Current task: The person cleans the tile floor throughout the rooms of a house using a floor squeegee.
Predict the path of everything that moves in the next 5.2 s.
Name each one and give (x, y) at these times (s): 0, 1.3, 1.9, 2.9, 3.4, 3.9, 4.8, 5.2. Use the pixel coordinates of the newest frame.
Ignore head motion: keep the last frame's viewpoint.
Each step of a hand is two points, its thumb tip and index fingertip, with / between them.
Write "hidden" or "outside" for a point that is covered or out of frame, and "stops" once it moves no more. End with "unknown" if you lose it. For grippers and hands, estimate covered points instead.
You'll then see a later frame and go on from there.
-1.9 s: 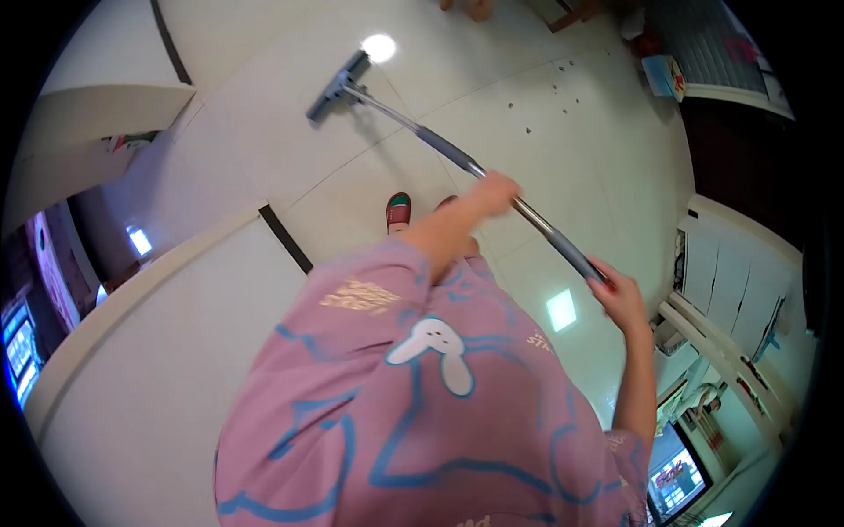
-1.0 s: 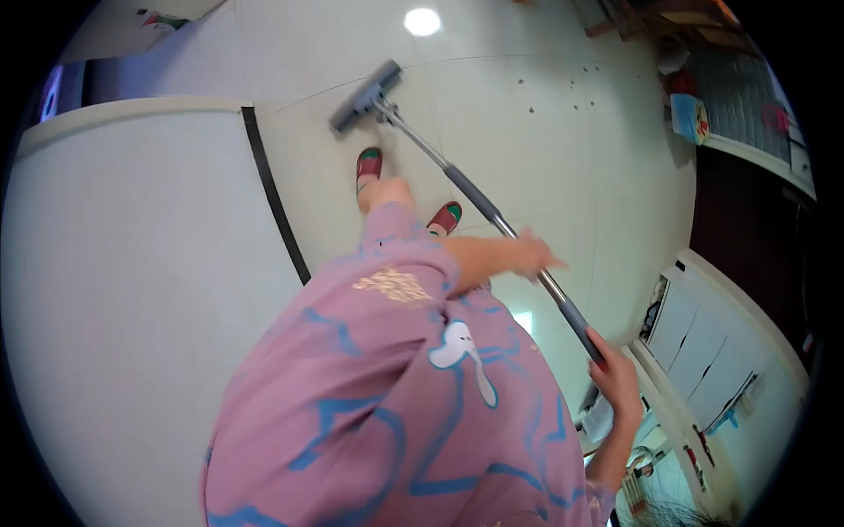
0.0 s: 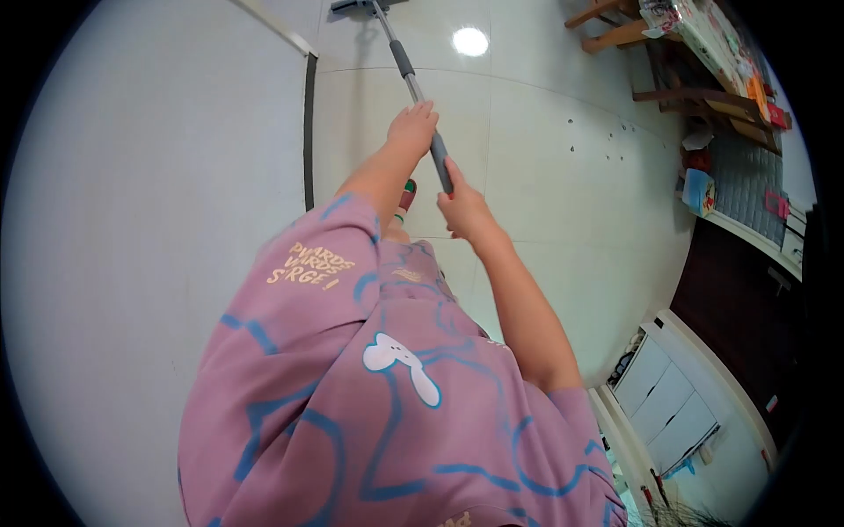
gray long-handled floor squeegee mop: (402, 59) (368, 180) (367, 296) (369, 262) (366, 307) (408, 419) (435, 314) (458, 361)
left hand: (429, 131)/(433, 120) (393, 224)/(396, 220) (389, 318)/(392, 318) (380, 284)/(381, 285) (383, 321)/(385, 319) (427, 434)/(427, 435) (427, 313)/(437, 303) (456, 400)/(460, 401)
right hand: (441, 199)/(448, 165) (390, 348)/(406, 316) (406, 433)/(410, 406) (393, 389)/(404, 371) (399, 431)/(402, 405) (452, 513)/(452, 496) (444, 396)/(447, 378) (463, 460)/(468, 449)

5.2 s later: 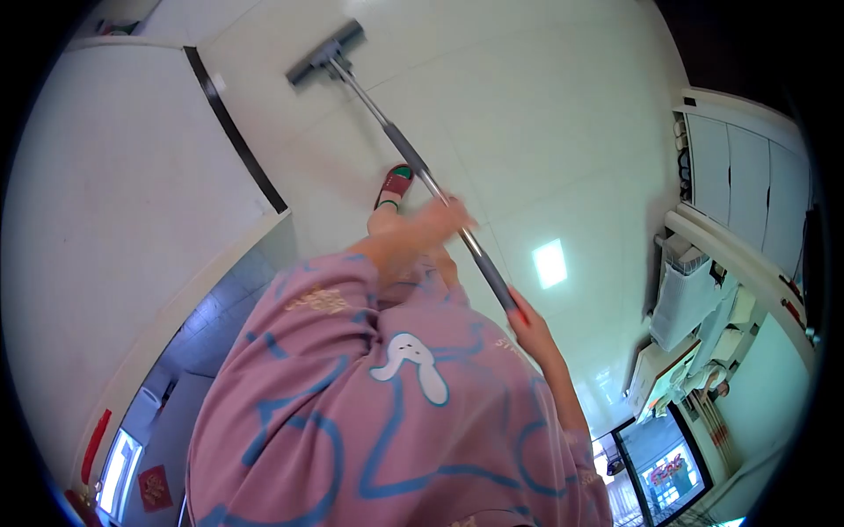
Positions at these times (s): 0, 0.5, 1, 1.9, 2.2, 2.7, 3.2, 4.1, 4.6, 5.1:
gray long-handled floor squeegee mop: (405, 149) (495, 248) outside (578, 102) (546, 20) hidden outside outside hidden hidden
left hand: (459, 226)/(468, 227) (535, 334)/(538, 336) (382, 3)/outside (634, 201)/(637, 206) (606, 99)/(607, 103) outside outside outside unknown
right hand: (511, 313)/(511, 289) (577, 422)/(585, 402) outside (711, 281)/(702, 276) (695, 157)/(686, 151) unknown

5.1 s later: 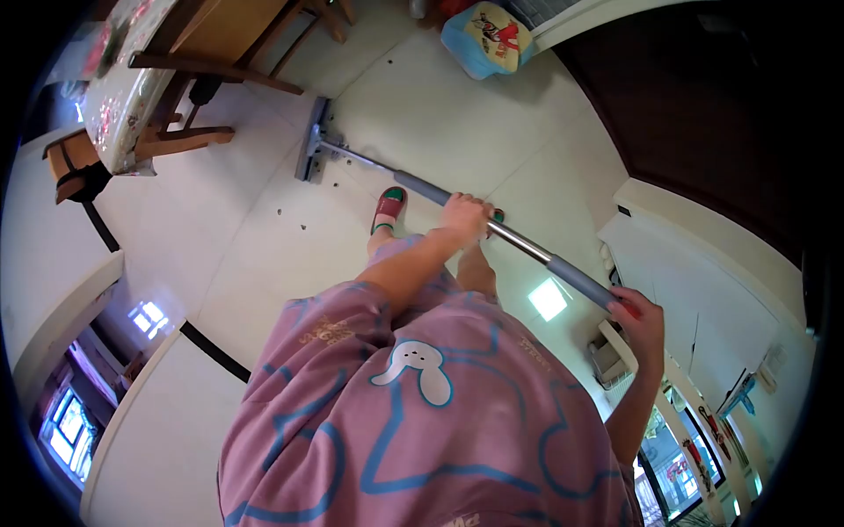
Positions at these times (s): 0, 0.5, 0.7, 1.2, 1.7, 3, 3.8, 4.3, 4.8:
gray long-handled floor squeegee mop: (425, 188) (391, 184) (379, 135) outside (554, 9) (583, 264) (573, 248) (607, 349) (627, 235)
left hand: (483, 218)/(486, 219) (411, 195)/(411, 184) (401, 152)/(395, 137) (522, 21)/(523, 15) (599, 48)/(603, 49) (599, 308)/(596, 307) (561, 269)/(565, 265) (607, 391)/(610, 385) (621, 265)/(621, 260)
right hand: (614, 307)/(616, 294) (551, 205)/(547, 195) (538, 114)/(540, 113) outside (735, 79)/(738, 89) (652, 394)/(656, 380) (615, 364)/(618, 345) (640, 441)/(635, 439) (665, 335)/(661, 333)

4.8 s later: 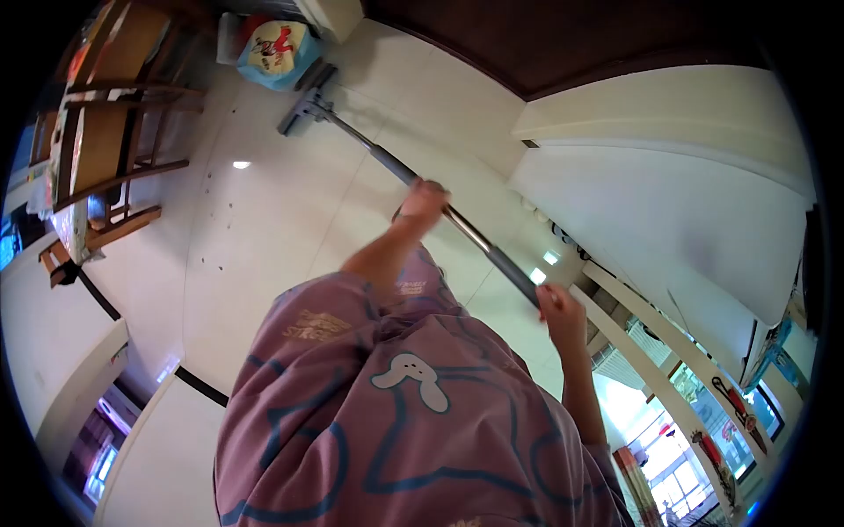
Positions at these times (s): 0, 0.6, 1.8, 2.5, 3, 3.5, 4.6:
gray long-handled floor squeegee mop: (394, 166) (512, 202) (548, 191) (489, 311) (469, 334) (420, 267) (440, 271)
left hand: (443, 208)/(443, 201) (559, 269)/(555, 270) (556, 249)/(564, 249) (469, 350)/(469, 347) (454, 381)/(456, 378) (416, 280)/(422, 278) (415, 276)/(438, 265)
right hand: (539, 292)/(540, 291) (649, 372)/(649, 377) (619, 376)/(618, 371) (492, 468)/(495, 458) (471, 487)/(477, 477) (430, 407)/(440, 387) (445, 418)/(453, 402)

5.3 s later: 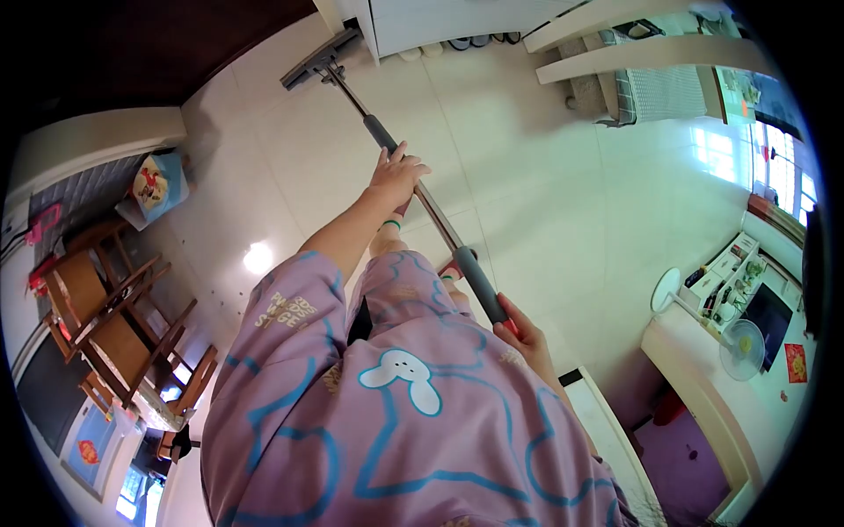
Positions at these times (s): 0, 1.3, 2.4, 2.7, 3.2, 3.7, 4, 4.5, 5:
gray long-handled floor squeegee mop: (381, 134) (409, 279) (616, 312) (569, 295) (348, 384) (357, 392) (474, 356) (589, 324) (383, 412)
left hand: (415, 174)/(429, 168) (444, 272)/(446, 270) (662, 350)/(666, 342) (633, 312)/(635, 305) (383, 346)/(383, 342) (402, 362)/(393, 350) (538, 331)/(544, 314) (655, 349)/(659, 336) (436, 382)/(433, 384)
right hand: (498, 326)/(501, 297) (540, 389)/(534, 363) (712, 395)/(711, 378) (708, 357)/(704, 343) (460, 408)/(439, 396) (460, 396)/(434, 389) (610, 370)/(590, 361) (710, 384)/(703, 373) (502, 435)/(478, 424)

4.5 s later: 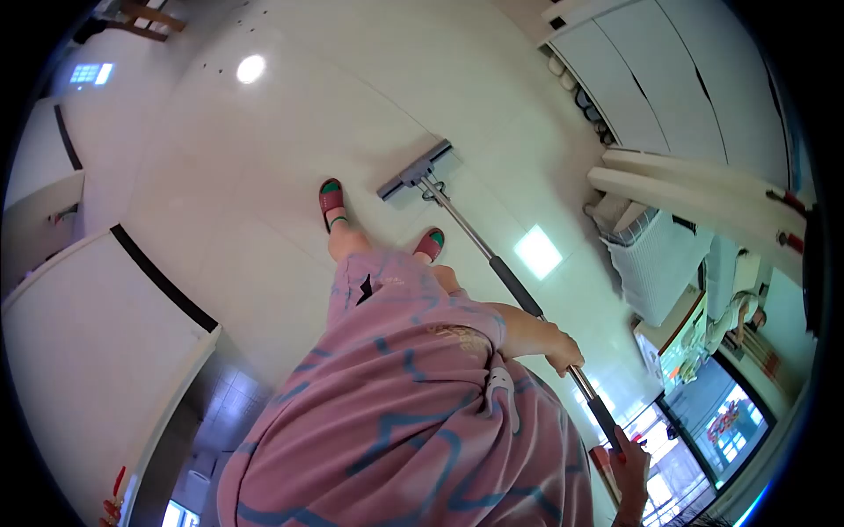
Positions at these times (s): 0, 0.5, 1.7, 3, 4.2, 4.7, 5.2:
gray long-handled floor squeegee mop: (516, 286) (263, 98) (471, 317) (204, 233) (183, 266) (161, 295) (364, 388)
left hand: (560, 379)/(571, 370) (344, 138)/(340, 135) (536, 424)/(563, 418) (268, 245)/(275, 237) (238, 268)/(240, 270) (209, 308)/(207, 294) (426, 440)/(448, 434)
right hand: (616, 455)/(620, 430) (376, 224)/(372, 169) (584, 488)/(591, 475) (301, 315)/(283, 280) (256, 361)/(240, 328) (229, 344)/(215, 319) (460, 518)/(461, 497)

